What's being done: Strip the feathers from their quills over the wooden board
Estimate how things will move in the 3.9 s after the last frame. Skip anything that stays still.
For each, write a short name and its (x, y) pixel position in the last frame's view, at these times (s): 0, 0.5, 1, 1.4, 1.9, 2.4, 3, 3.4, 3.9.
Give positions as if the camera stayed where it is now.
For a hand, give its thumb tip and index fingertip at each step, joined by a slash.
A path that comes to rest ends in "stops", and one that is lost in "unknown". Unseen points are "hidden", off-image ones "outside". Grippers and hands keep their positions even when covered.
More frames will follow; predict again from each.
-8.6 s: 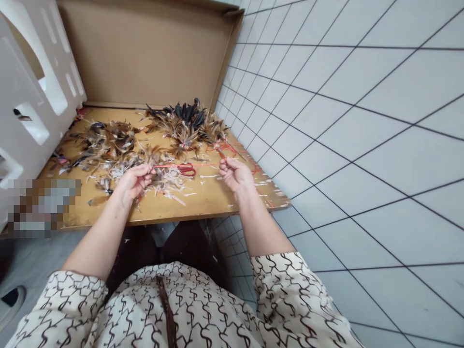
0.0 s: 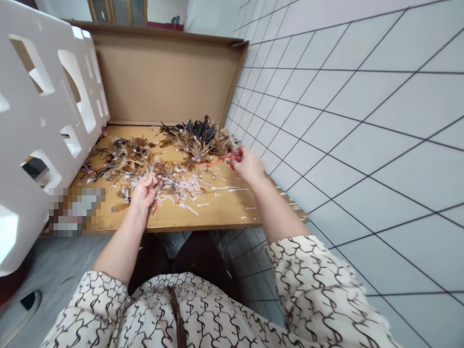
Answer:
red-handled scissors: (236, 157) (228, 166) (230, 180) stops
small bunch of brown feathers: (156, 170) (162, 163) (164, 153) (165, 156) (175, 161) (179, 163) (173, 164) (164, 161) (167, 167)
long red string: (228, 158) (247, 169) (248, 177) stops
short piece of red string: (155, 186) (160, 173) (169, 165) (173, 165) (180, 175) (180, 178) (178, 178) (177, 173) (176, 171)
left hand: (155, 173)/(151, 177) (160, 168)/(157, 167) (170, 164)/(167, 164) (169, 164)/(167, 165) (174, 170)/(173, 172) (176, 175)/(174, 175) (178, 177)/(174, 177) (167, 168)/(168, 166) (178, 173)/(173, 171)
right hand: (231, 157)/(233, 158) (228, 171)/(232, 172) (169, 163)/(170, 164) (177, 159)/(181, 163) (171, 168)/(175, 168) (171, 166)/(177, 173) (170, 168)/(175, 172) (173, 163)/(174, 163) (174, 166)/(171, 164)

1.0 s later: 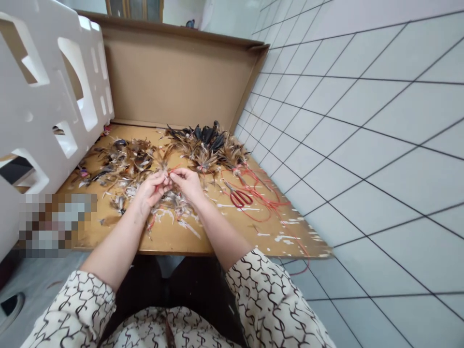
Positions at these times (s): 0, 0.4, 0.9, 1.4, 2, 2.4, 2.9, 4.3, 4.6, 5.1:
small bunch of brown feathers: (164, 160) (165, 163) (175, 171) (180, 173) (173, 174) (163, 170) (166, 178) stops
short piece of red string: (169, 175) (173, 175) (180, 188) (180, 191) (178, 191) (177, 185) stops
left hand: (169, 174)/(166, 174) (168, 174)/(166, 174) (173, 181)/(172, 184) (176, 187)/(173, 188) (177, 189)/(173, 189) (166, 178)/(167, 177) (178, 186)/(172, 182) stops
right hand: (168, 174)/(170, 174) (179, 169)/(183, 173) (171, 179)/(175, 179) (170, 177)/(177, 185) (169, 179)/(175, 184) (174, 173)/(175, 172) (175, 176)/(171, 173) (168, 179)/(173, 183) stops

